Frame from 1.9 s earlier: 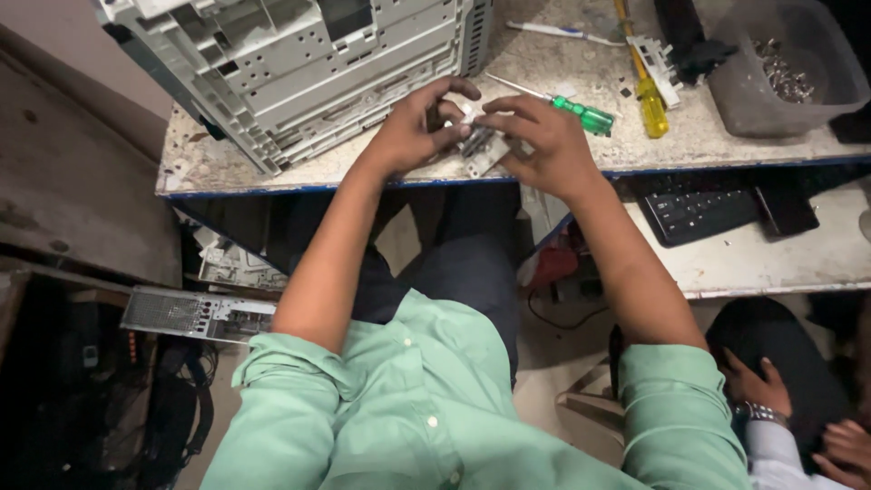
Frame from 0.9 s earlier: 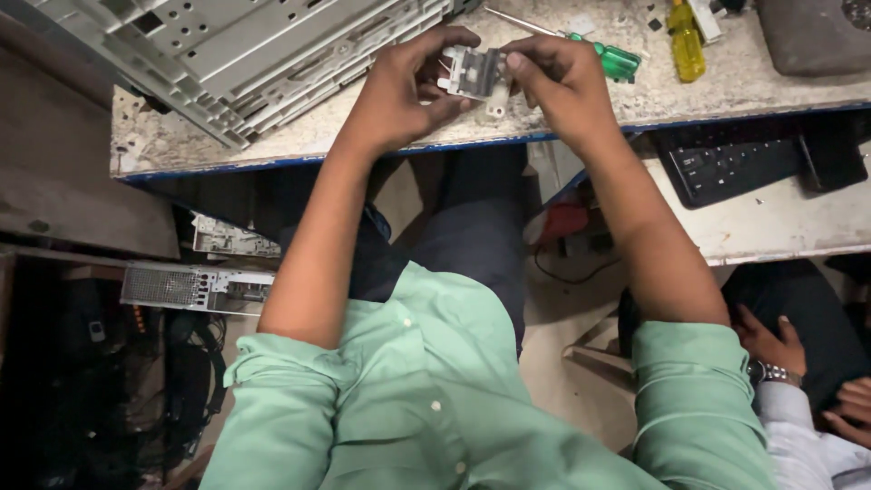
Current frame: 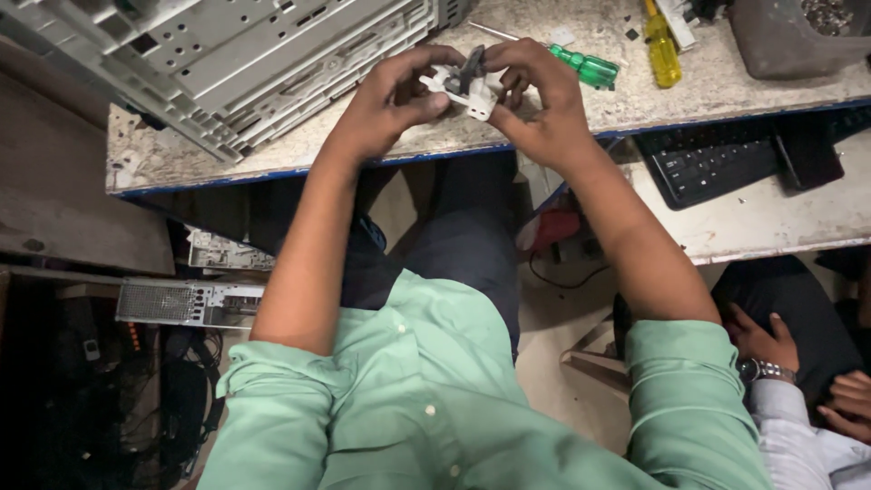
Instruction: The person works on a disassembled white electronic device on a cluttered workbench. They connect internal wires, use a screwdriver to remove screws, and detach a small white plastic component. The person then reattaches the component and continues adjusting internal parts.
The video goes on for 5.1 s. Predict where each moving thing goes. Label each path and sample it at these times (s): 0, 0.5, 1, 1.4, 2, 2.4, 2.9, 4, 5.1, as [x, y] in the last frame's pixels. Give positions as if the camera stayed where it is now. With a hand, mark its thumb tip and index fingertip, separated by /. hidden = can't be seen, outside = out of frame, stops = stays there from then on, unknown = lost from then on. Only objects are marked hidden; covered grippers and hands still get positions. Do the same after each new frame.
small white plastic component with dark grey pad: [470, 86] [465, 90] [460, 93] [461, 94] [460, 84] [460, 80] [463, 78] [470, 93] [452, 70]
left hand: [449, 105]/[458, 62] [445, 107]/[457, 64] [448, 109]/[458, 61] [454, 118]/[460, 60] [438, 82]/[452, 39] [437, 81]/[448, 36] [442, 85]/[451, 33] [449, 89]/[450, 61] [433, 76]/[427, 52]
right hand: [487, 108]/[493, 66] [479, 115]/[495, 62] [476, 122]/[479, 69] [480, 117]/[481, 75] [477, 116]/[493, 48] [583, 22]/outside [492, 119]/[542, 31] [478, 108]/[502, 81] [496, 103]/[488, 90]

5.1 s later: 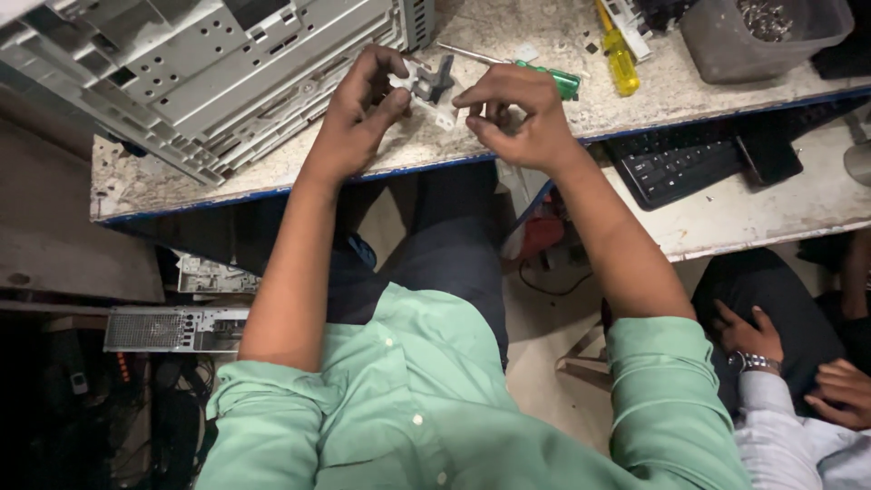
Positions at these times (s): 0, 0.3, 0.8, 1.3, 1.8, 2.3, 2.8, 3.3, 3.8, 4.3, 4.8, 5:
small white plastic component with dark grey pad: [429, 90] [429, 89] [430, 89] [440, 100] [436, 108] [439, 116] [435, 106] [433, 107] [439, 115] [421, 103] [426, 105] [425, 110]
left hand: [410, 96]/[403, 74] [408, 94]/[402, 75] [412, 95]/[406, 73] [422, 102]/[415, 81] [436, 133]/[432, 75] [440, 139]/[444, 79] [437, 135]/[438, 74] [443, 139]/[443, 82] [446, 141]/[446, 87] [439, 137]/[436, 75] [438, 138]/[436, 80] [433, 143]/[434, 85]
right hand: [473, 119]/[464, 107] [460, 119]/[462, 109] [544, 64]/[536, 27] [469, 133]/[458, 73] [465, 139]/[455, 85] [469, 139]/[460, 104] [470, 128]/[467, 85] [476, 119]/[451, 103] [473, 129]/[472, 115] [480, 91]/[484, 71] [466, 113]/[469, 106] [459, 120]/[464, 113]

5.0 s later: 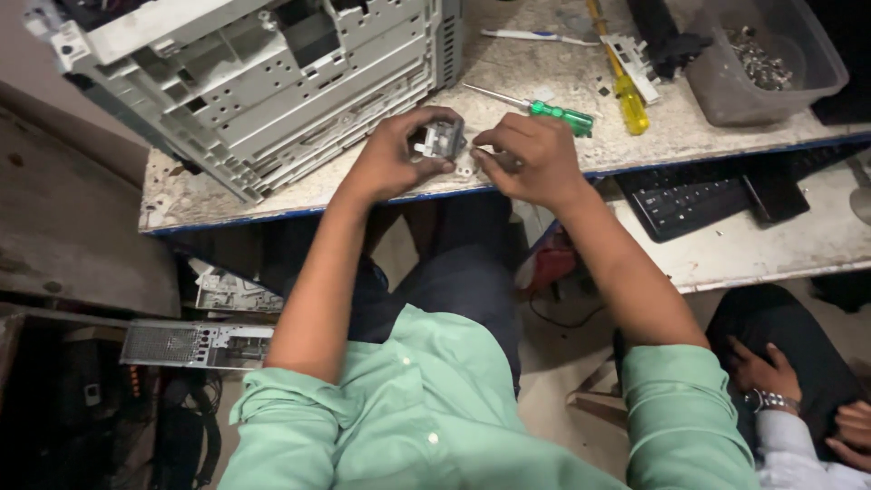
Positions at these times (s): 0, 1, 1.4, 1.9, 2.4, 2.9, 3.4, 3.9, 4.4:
small white plastic component with dark grey pad: [445, 143] [461, 141] [466, 132] [468, 131] [471, 134] [465, 131] [462, 133] stops
left hand: [451, 174]/[454, 121] [457, 170]/[467, 119] [451, 144]/[460, 113] [448, 138]/[460, 114] [445, 137]/[457, 114] [447, 134]/[452, 109] [445, 135]/[448, 112] [447, 134]/[450, 113] [455, 160]/[458, 112]
right hand: [477, 153]/[482, 146] [470, 161]/[488, 134] [466, 159]/[487, 119] [467, 162]/[490, 122] [471, 163]/[491, 132] [478, 150]/[488, 121] [471, 155]/[485, 122] stops

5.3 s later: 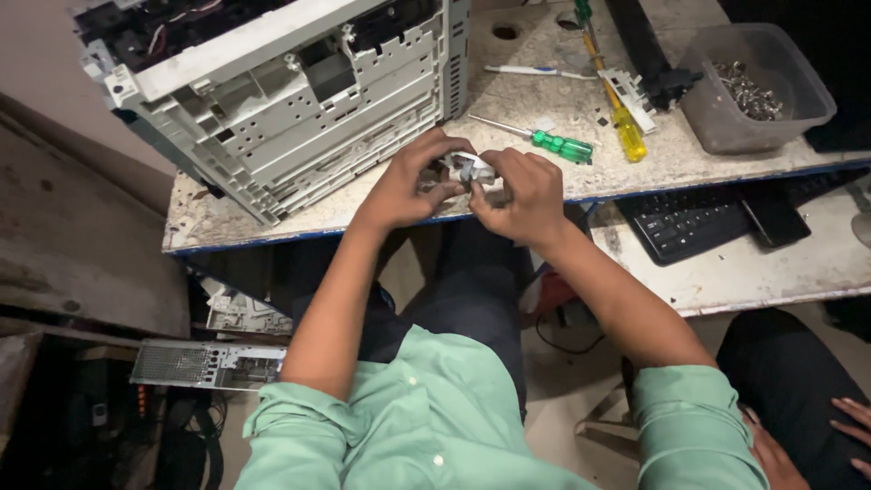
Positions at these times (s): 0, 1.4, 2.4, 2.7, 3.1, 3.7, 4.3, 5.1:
small white plastic component with dark grey pad: [467, 170] [462, 152] [444, 160] [449, 160] [443, 164] stops
green-handled screwdriver: [535, 136] [535, 136] [535, 136] [547, 126] [529, 113] [478, 94] [474, 95] [464, 59]
left hand: [462, 192]/[469, 150] [469, 175]/[461, 114] [479, 169]/[453, 111] [463, 160]/[445, 129] [430, 48]/outside [428, 19]/outside [430, 20]/outside [437, 53]/outside
right hand: [475, 186]/[483, 159] [481, 165]/[490, 128] [526, 152]/[535, 118] [555, 133]/[567, 123] [539, 126]/[543, 102] [492, 101]/[496, 75] [490, 104]/[493, 83] [468, 77]/[488, 63]

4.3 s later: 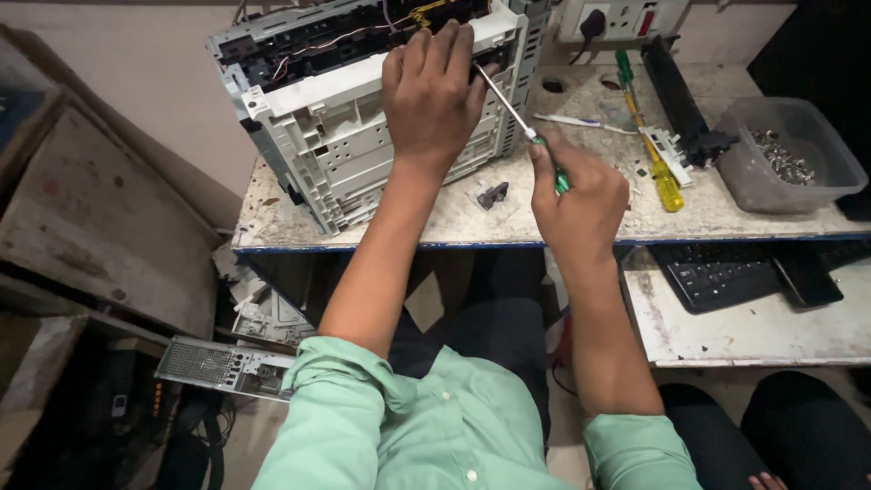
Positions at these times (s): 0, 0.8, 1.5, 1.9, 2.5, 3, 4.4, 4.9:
green-handled screwdriver: [533, 137] [528, 106] [526, 127] [536, 114] [522, 105] [537, 112] [528, 117] [534, 120]
left hand: [486, 70]/[462, 25] [488, 99]/[455, 37] [504, 61]/[451, 30] [501, 58]/[446, 36] [509, 50]/[455, 26] [514, 31]/[459, 17] [493, 81]/[456, 42] [488, 77]/[456, 35]
right hand: [537, 147]/[541, 129] [520, 122]/[539, 111] [539, 130]/[524, 126] [533, 119]/[532, 102] [529, 128]/[518, 93] [532, 115]/[537, 112] [526, 129]/[531, 118] [526, 126]/[551, 120]

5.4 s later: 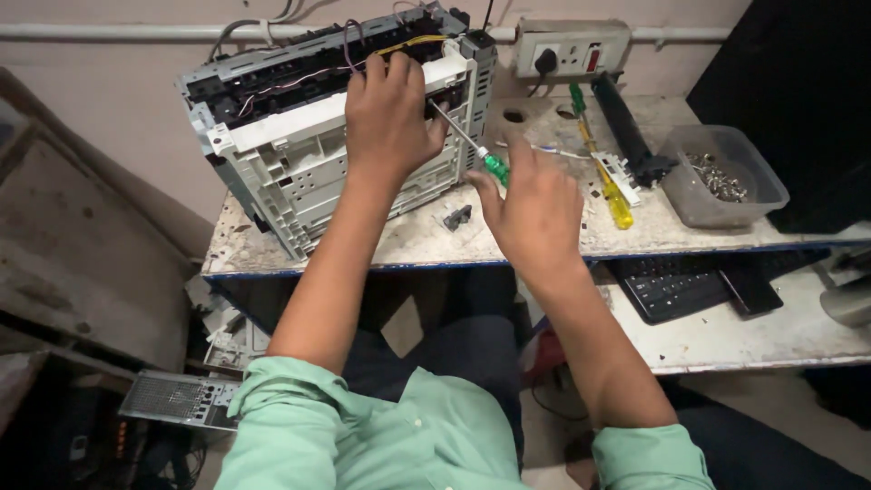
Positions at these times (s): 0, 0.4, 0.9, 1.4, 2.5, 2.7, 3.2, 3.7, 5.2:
left hand: [441, 111]/[408, 80] [438, 112]/[404, 75] [441, 113]/[408, 76] [441, 114]/[410, 80] [440, 107]/[405, 76] [441, 109]/[405, 73] [444, 113]/[411, 76] [445, 101]/[409, 71] [420, 105]/[435, 96]
right hand: [474, 171]/[499, 148] [480, 160]/[484, 138] [478, 158]/[496, 154] [476, 158]/[499, 168] [477, 166]/[486, 141] [473, 167]/[499, 161] [488, 167]/[491, 144] [487, 165]/[493, 142] [487, 149]/[535, 76]

